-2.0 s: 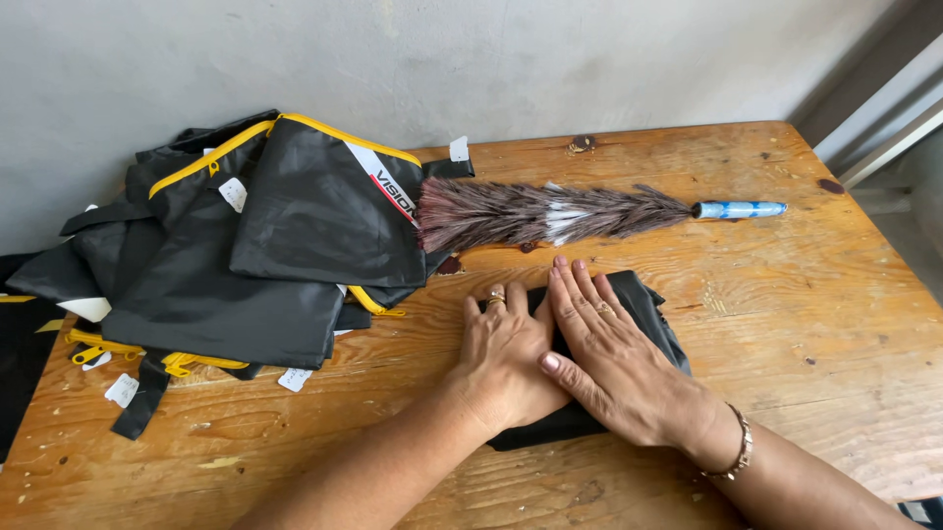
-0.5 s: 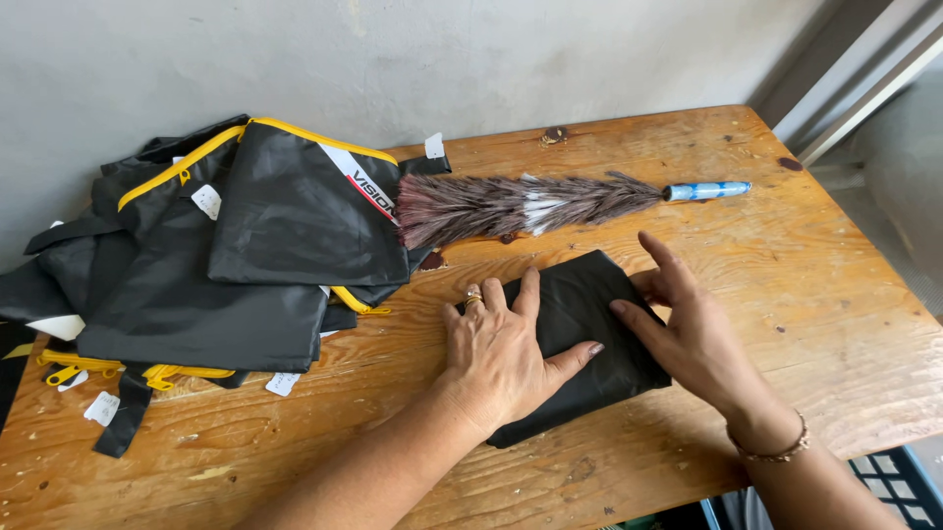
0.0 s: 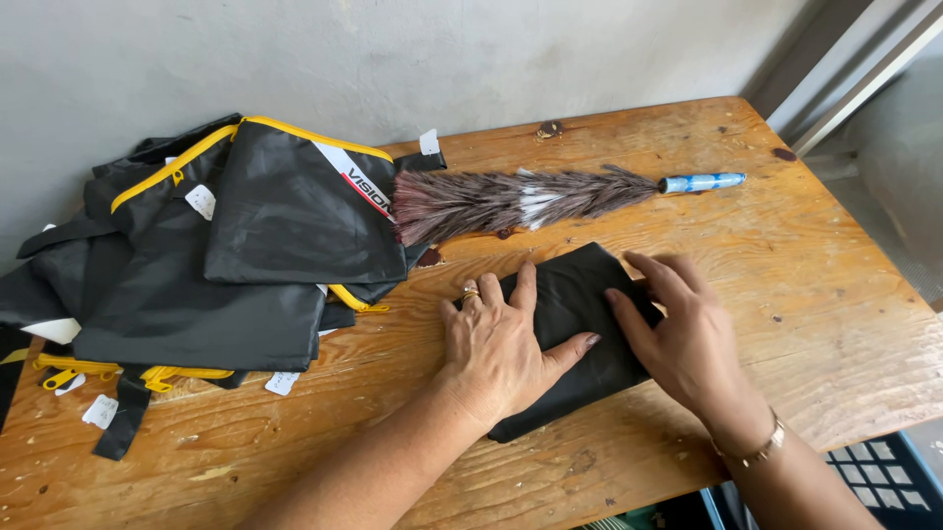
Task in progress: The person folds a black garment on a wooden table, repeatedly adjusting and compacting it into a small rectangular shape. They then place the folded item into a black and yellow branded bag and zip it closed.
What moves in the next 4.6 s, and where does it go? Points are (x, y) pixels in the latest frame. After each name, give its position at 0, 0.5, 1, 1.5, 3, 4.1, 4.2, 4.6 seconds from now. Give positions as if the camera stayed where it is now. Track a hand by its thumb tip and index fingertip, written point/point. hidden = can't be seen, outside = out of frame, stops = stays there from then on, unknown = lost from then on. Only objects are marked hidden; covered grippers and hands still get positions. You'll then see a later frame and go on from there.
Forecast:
right hand: (614, 295)/(626, 260) (616, 341)/(636, 349) (649, 358)/(685, 337) (627, 355)/(639, 369) (610, 335)/(609, 269) (605, 317)/(623, 333) (611, 316)/(636, 343) (618, 333)/(621, 332)

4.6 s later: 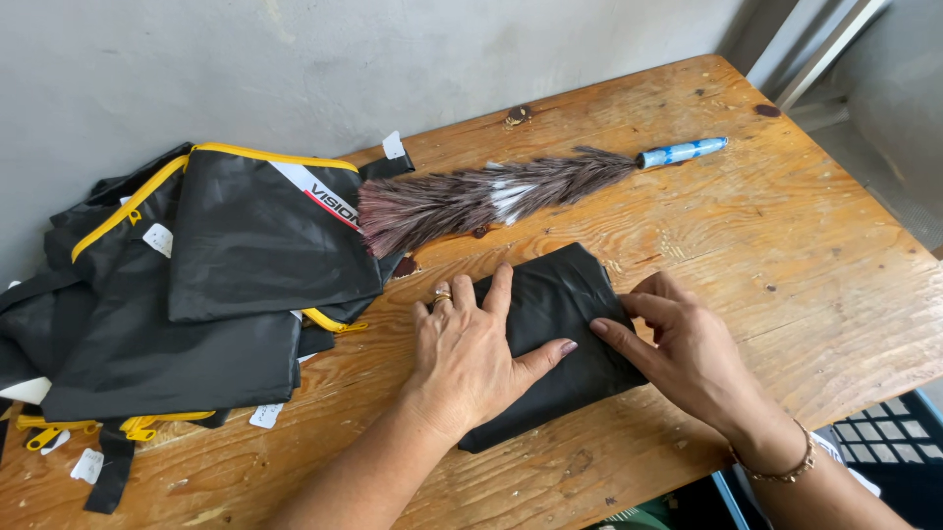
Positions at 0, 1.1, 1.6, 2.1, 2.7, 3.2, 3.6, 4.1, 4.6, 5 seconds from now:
folded black garment: (542, 344) (537, 347) (536, 346) (532, 359) (527, 355) (518, 355) (520, 343) (507, 350) (523, 347) (501, 372)
left hand: (572, 343)/(502, 268) (571, 343)/(500, 270) (577, 348)/(505, 268) (568, 349)/(503, 271) (467, 294)/(453, 309) (485, 247)/(463, 319) (481, 282)/(451, 305) (507, 322)/(441, 278) (480, 339)/(478, 273) (429, 406)/(441, 299)
right hand: (600, 327)/(605, 323) (594, 309)/(611, 247) (550, 368)/(579, 276) (524, 302)/(532, 252) (526, 300)/(516, 267) (531, 299)/(518, 262) (572, 280)/(541, 243) (555, 306)/(536, 256) (582, 338)/(549, 232) (558, 377)/(539, 281)

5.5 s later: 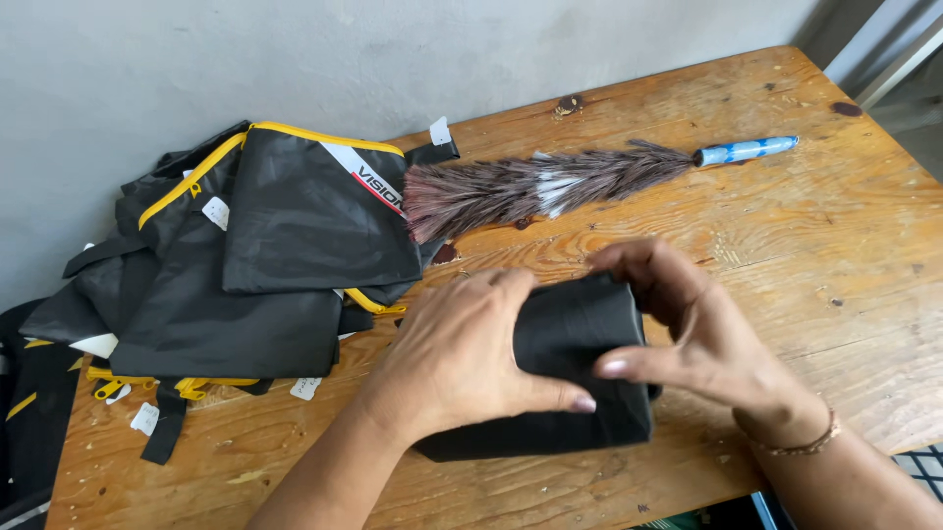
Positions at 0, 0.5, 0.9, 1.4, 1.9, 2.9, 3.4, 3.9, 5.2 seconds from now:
folded black garment: (542, 368) (587, 309) (616, 320) (618, 340) (573, 366) (571, 370) (594, 395) stops
black VISION bag with yellow zipper: (320, 213) (320, 213) (320, 213) (320, 213) (320, 213) (320, 213) (320, 213) (320, 213) (222, 268)
left hand: (593, 407)/(529, 313) (585, 286)/(529, 259) (610, 325)/(540, 284) (601, 312)/(535, 300) (521, 282)/(489, 278) (525, 290)/(496, 292) (539, 301)/(508, 319) (559, 313)/(525, 322) (193, 351)/(220, 329)
right hand: (606, 373)/(594, 262) (644, 308)/(653, 206) (663, 304)/(667, 247) (663, 256)/(671, 248) (560, 349)/(585, 256) (540, 417)/(541, 309) (557, 409)/(561, 322) (580, 418)/(585, 315) (579, 406)/(585, 309)

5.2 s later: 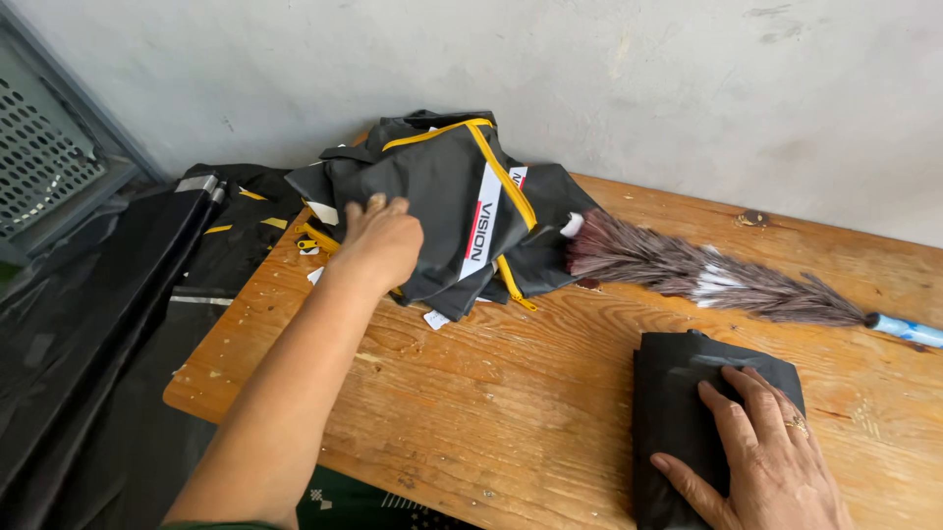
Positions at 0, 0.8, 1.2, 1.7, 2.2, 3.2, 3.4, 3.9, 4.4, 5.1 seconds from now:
folded black garment: (710, 434) (710, 434) (710, 434) (710, 434) (710, 434) (710, 434) (741, 457) (726, 489) (728, 504) (724, 509)
black VISION bag with yellow zipper: (430, 203) (436, 213) (468, 248) (525, 295) (578, 300) (580, 290) (577, 285) (569, 259) (611, 293) (618, 308)
left hand: (387, 247)/(404, 244) (533, 205)/(525, 209) (522, 276)/(536, 248) (574, 330)/(595, 332) (555, 292)/(562, 295) (574, 324)/(614, 287) (571, 332)/(616, 287) (578, 304)/(603, 275) (638, 365)/(660, 355) (602, 388)/(641, 383)
right hand: (659, 463)/(709, 382) (653, 468)/(674, 394) (612, 362)/(606, 327) (618, 349)/(613, 334) (630, 358)/(608, 341) (752, 395)/(759, 366) (724, 426)/(855, 355) (694, 498)/(760, 349) outside/(776, 391) (690, 511)/(697, 392)

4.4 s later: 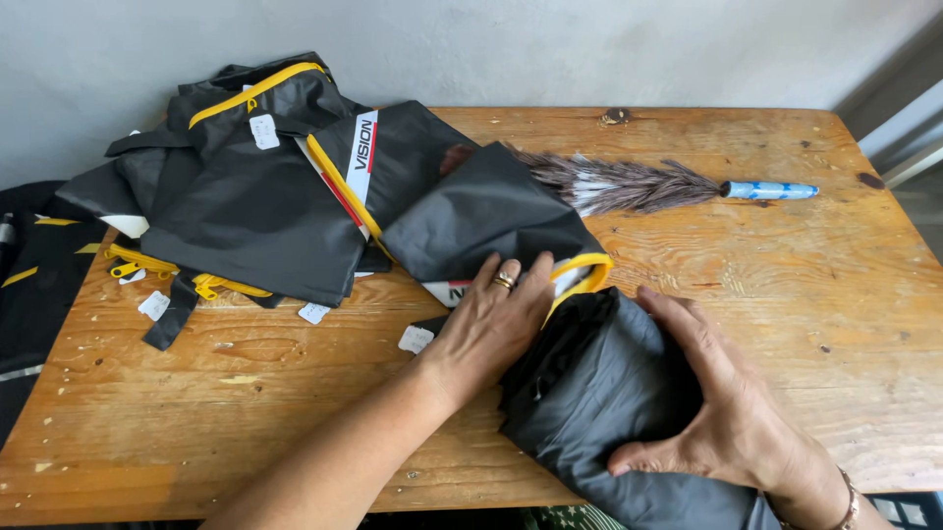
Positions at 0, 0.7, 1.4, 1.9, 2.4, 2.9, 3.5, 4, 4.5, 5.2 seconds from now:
folded black garment: (626, 415) (626, 417) (622, 423) (621, 419) (620, 396) (622, 392) (626, 385) (627, 385) (638, 386) (623, 332)
black VISION bag with yellow zipper: (489, 233) (494, 250) (488, 265) (500, 256) (499, 256) (498, 255) (494, 263) (485, 273) (485, 279) (505, 217)
left hand: (530, 300)/(549, 283) (497, 337)/(533, 321) (522, 343)/(519, 353) (480, 354)/(465, 351) (478, 372)/(470, 367) (485, 381)/(481, 372) (509, 378)/(494, 384) (502, 381)/(487, 397) (525, 404)/(511, 421) (583, 293)/(576, 271)
right hand: (619, 471)/(650, 293) (599, 427)/(586, 311) (589, 427)/(580, 308) (589, 405)/(580, 321) (548, 476)/(560, 335) (548, 461)/(551, 328) (577, 433)/(563, 306) (549, 434)/(541, 348) (557, 406)/(541, 343) (549, 365)/(579, 287)

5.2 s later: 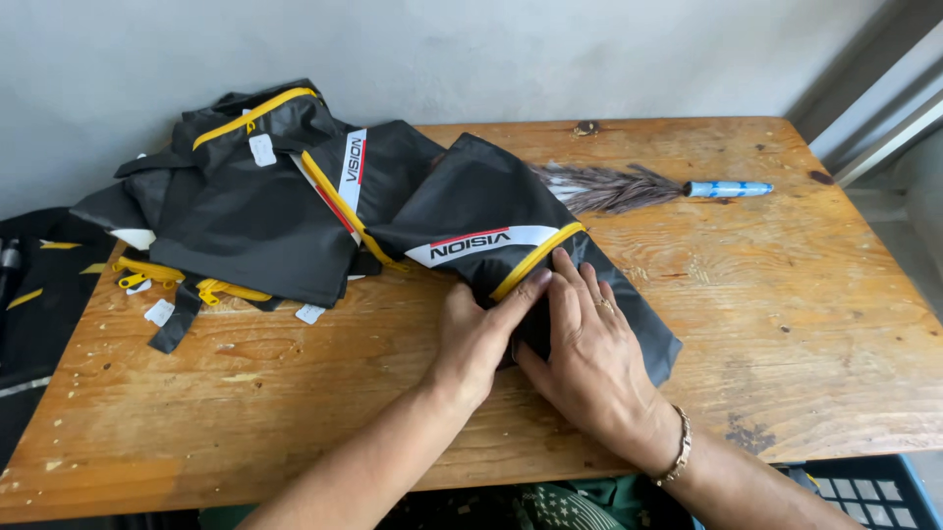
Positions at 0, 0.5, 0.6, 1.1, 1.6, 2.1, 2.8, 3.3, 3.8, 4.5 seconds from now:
folded black garment: (589, 312) (567, 318) (570, 313) (550, 277) (550, 275) (548, 287) (555, 268) (550, 276) (548, 302) (543, 311)
black VISION bag with yellow zipper: (479, 213) (496, 173) (533, 137) (570, 96) (573, 100) (583, 119) (597, 99) (579, 114) (553, 137) (553, 188)
left hand: (547, 273)/(543, 257) (544, 252)/(518, 233) (554, 265)/(528, 227) (535, 257)/(534, 213) (523, 252)/(501, 194) (537, 264)/(498, 188) (534, 270)/(490, 170) (530, 273)/(490, 212) (531, 281)/(522, 232) (521, 311)/(509, 247)
right hand: (527, 350)/(549, 275) (602, 263)/(627, 170) (585, 285)/(584, 189) (584, 269)/(592, 224) (647, 214)/(620, 208) (604, 295)/(593, 240) (580, 257)/(574, 229) (573, 261)/(571, 227) (605, 309)/(604, 212) (574, 311)/(566, 263)

